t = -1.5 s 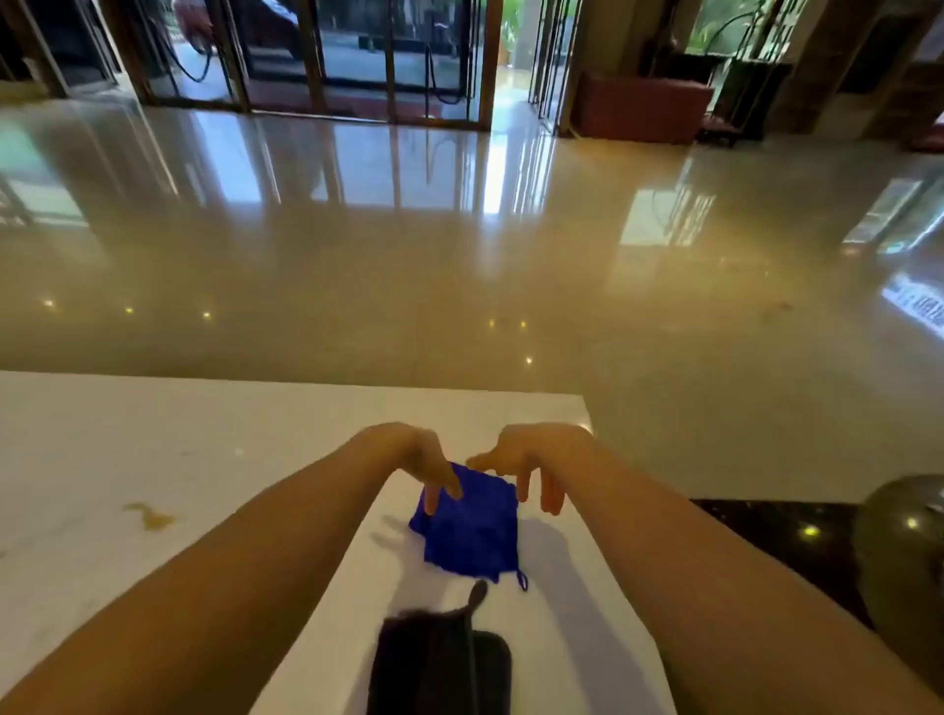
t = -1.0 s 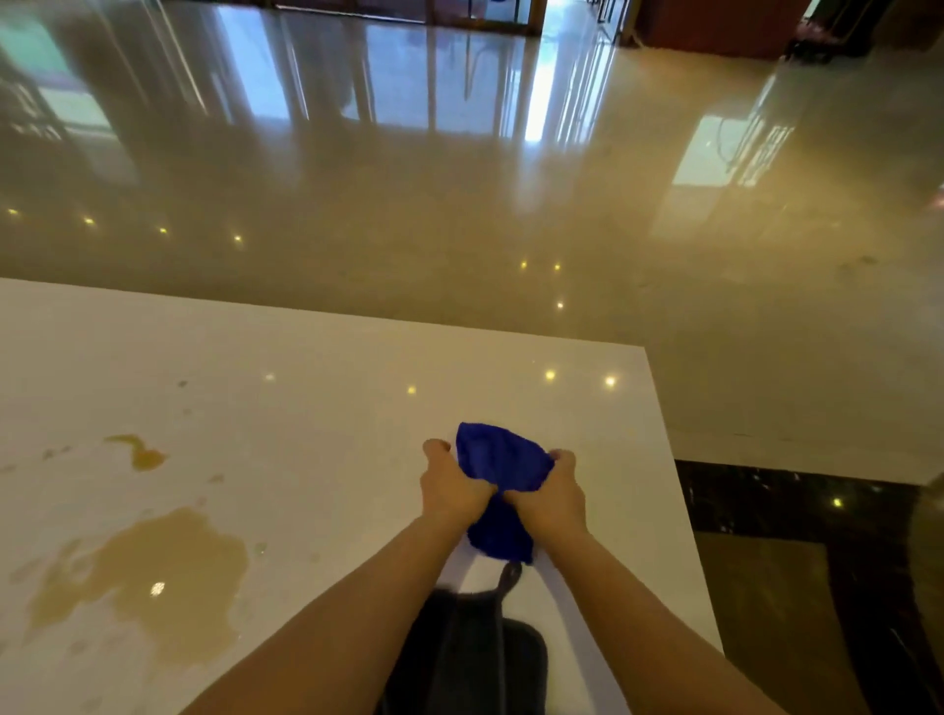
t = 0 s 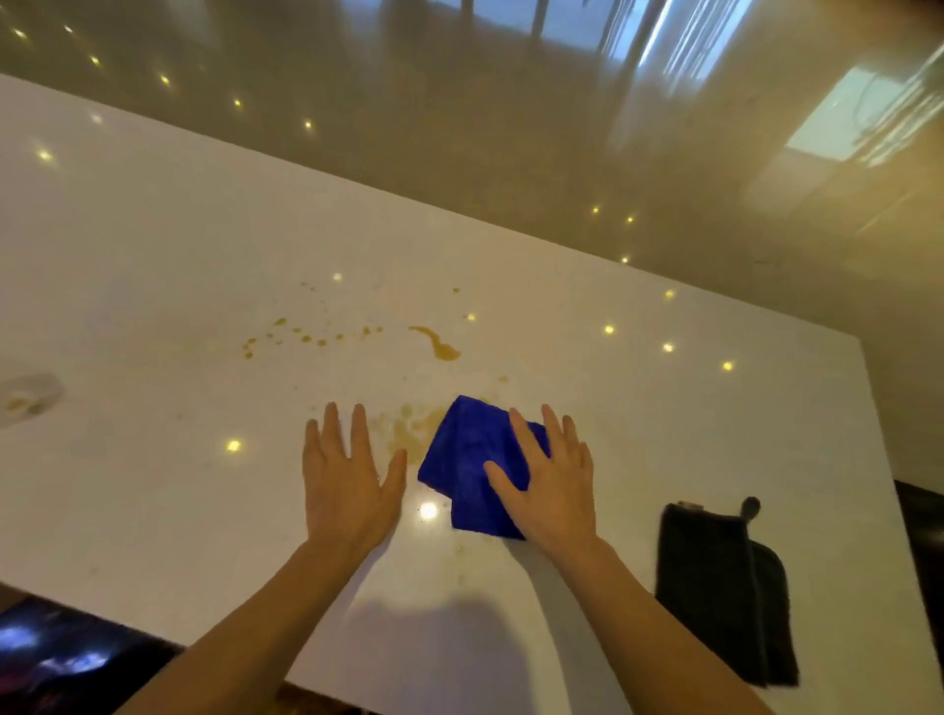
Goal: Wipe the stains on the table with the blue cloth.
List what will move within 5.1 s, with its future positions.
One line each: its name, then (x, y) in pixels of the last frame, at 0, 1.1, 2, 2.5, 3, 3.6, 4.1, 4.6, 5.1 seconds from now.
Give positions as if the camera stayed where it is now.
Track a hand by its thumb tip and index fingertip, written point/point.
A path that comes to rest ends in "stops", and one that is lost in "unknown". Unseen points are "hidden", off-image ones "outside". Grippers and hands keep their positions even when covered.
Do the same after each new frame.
blue cloth: (484, 466) (506, 469) (455, 608) (426, 467) (454, 353) (322, 296) (271, 388) (443, 307) (187, 444)
left hand: (398, 448)/(354, 410) (346, 468)/(308, 430) (347, 466)/(309, 429) (345, 468)/(312, 434) (348, 465)/(317, 437) (351, 464)/(318, 439) (345, 463)/(313, 442) (350, 466)/(319, 438) (145, 506)/(148, 482)
right hand: (489, 459)/(518, 410) (457, 476)/(478, 430) (405, 660)/(413, 585) (354, 469)/(406, 426) (405, 327)/(460, 309) (269, 302)/(284, 271) (265, 420)/(227, 414) (409, 317)/(418, 285) (150, 484)/(127, 462)

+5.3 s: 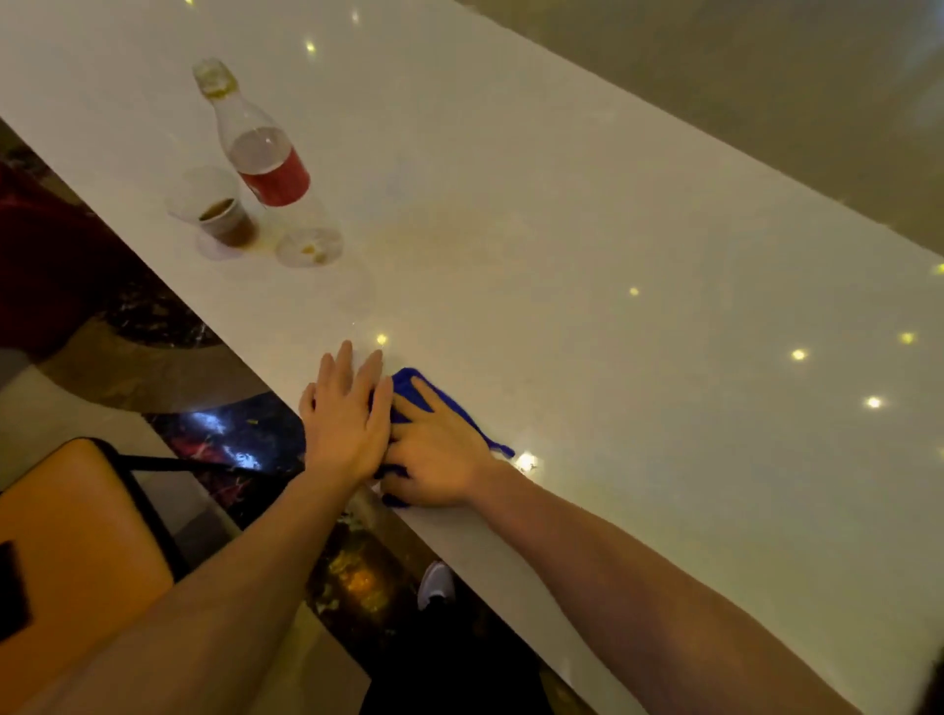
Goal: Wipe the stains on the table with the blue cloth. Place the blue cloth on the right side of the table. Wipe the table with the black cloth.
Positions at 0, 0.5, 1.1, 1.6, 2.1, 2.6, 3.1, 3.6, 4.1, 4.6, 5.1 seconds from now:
blue cloth: (420, 432) (635, 587) (515, 531) (576, 375) (615, 558) (690, 510) (939, 454) outside stops
black cloth: outside outside outside outside outside outside outside (889, 704) (836, 675) (812, 472) (880, 373)
left hand: (383, 379)/(374, 349) (664, 577)/(665, 506) (500, 489)/(490, 425) (571, 347)/(566, 300) (633, 538)/(634, 472) (686, 445)/(684, 441) outside (814, 704)/(811, 640) (705, 644)/(711, 573) (570, 403)/(530, 351) (574, 402)/(532, 348)
right hand: (381, 479)/(374, 467) (596, 621)/(607, 552) (468, 564)/(471, 511) (582, 367)/(604, 327) (620, 578)/(643, 522) (737, 515)/(742, 516) outside (810, 679)/(812, 635) (724, 642)/(734, 578) (704, 464)/(730, 413) (823, 356)/(850, 325)

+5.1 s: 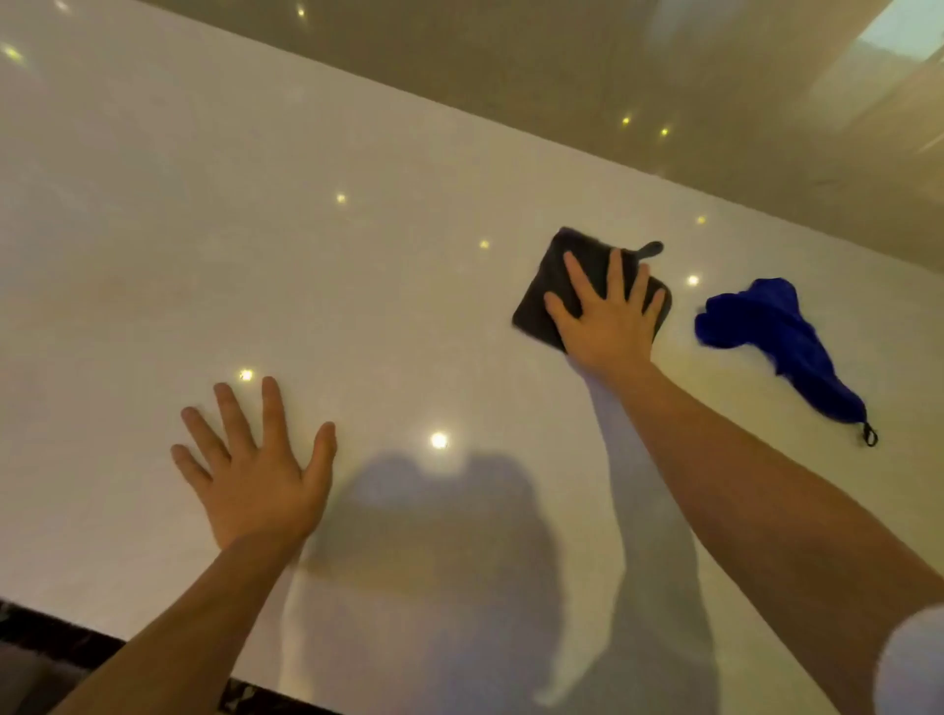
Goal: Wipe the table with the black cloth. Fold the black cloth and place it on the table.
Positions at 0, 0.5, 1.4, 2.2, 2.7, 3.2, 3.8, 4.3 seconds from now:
black cloth: (590, 298) (260, 576) (103, 382) (35, 538) (2, 474) (521, 474) outside outside
left hand: (323, 428)/(264, 384) (234, 428)/(209, 367) (46, 412)/(13, 362) outside outside (222, 463)/(206, 420) (395, 645)/(383, 633) (741, 552)/(776, 577)
right hand: (551, 293)/(570, 255) (222, 614)/(230, 535) (120, 417)/(122, 356) (73, 570)/(51, 510) (12, 500)/(31, 431) (488, 445)/(542, 420) (426, 684)/(439, 594) (878, 671)/(749, 629)

